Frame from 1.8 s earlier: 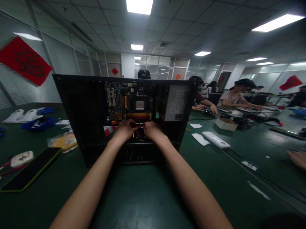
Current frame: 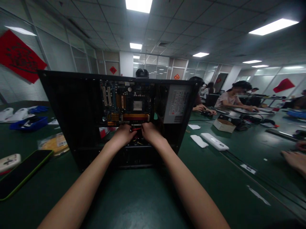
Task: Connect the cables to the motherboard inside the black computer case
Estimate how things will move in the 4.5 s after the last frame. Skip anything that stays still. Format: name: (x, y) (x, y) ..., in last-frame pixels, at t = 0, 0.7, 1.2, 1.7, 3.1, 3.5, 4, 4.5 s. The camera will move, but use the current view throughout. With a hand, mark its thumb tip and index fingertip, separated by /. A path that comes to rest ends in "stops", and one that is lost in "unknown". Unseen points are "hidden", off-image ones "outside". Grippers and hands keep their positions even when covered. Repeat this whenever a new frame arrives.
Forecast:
multicolored power cable bundle with connector: (138, 130) (138, 131) (137, 131) (137, 131) (140, 130) (139, 129) (136, 128) (136, 123)
left hand: (136, 132)/(134, 132) (135, 130)/(133, 131) (134, 127)/(133, 130) (131, 127)/(131, 128) (136, 131)/(134, 130) (136, 132)/(133, 130) (135, 131)/(136, 130) (134, 117)/(135, 118)
right hand: (143, 129)/(142, 130) (143, 128)/(143, 129) (143, 128)/(143, 129) (143, 129)/(142, 130) (147, 130)/(145, 129) (145, 127)/(143, 126) (137, 122)/(138, 126) (140, 117)/(139, 116)

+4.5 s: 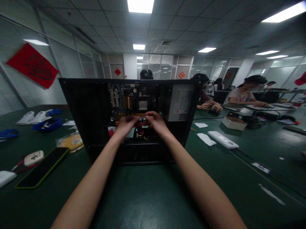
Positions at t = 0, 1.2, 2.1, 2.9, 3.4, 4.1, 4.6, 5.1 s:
multicolored power cable bundle with connector: (142, 122) (140, 123) (143, 123) (140, 123) (142, 129) stops
left hand: (140, 116)/(141, 117) (141, 118)/(142, 122) (141, 117)/(145, 119) (135, 119)/(138, 116) (136, 127)/(139, 124) (137, 128)/(140, 127) stops
right hand: (145, 116)/(144, 115) (142, 119)/(143, 120) (146, 116)/(145, 119) (143, 121)/(137, 121) (147, 127)/(146, 129) stops

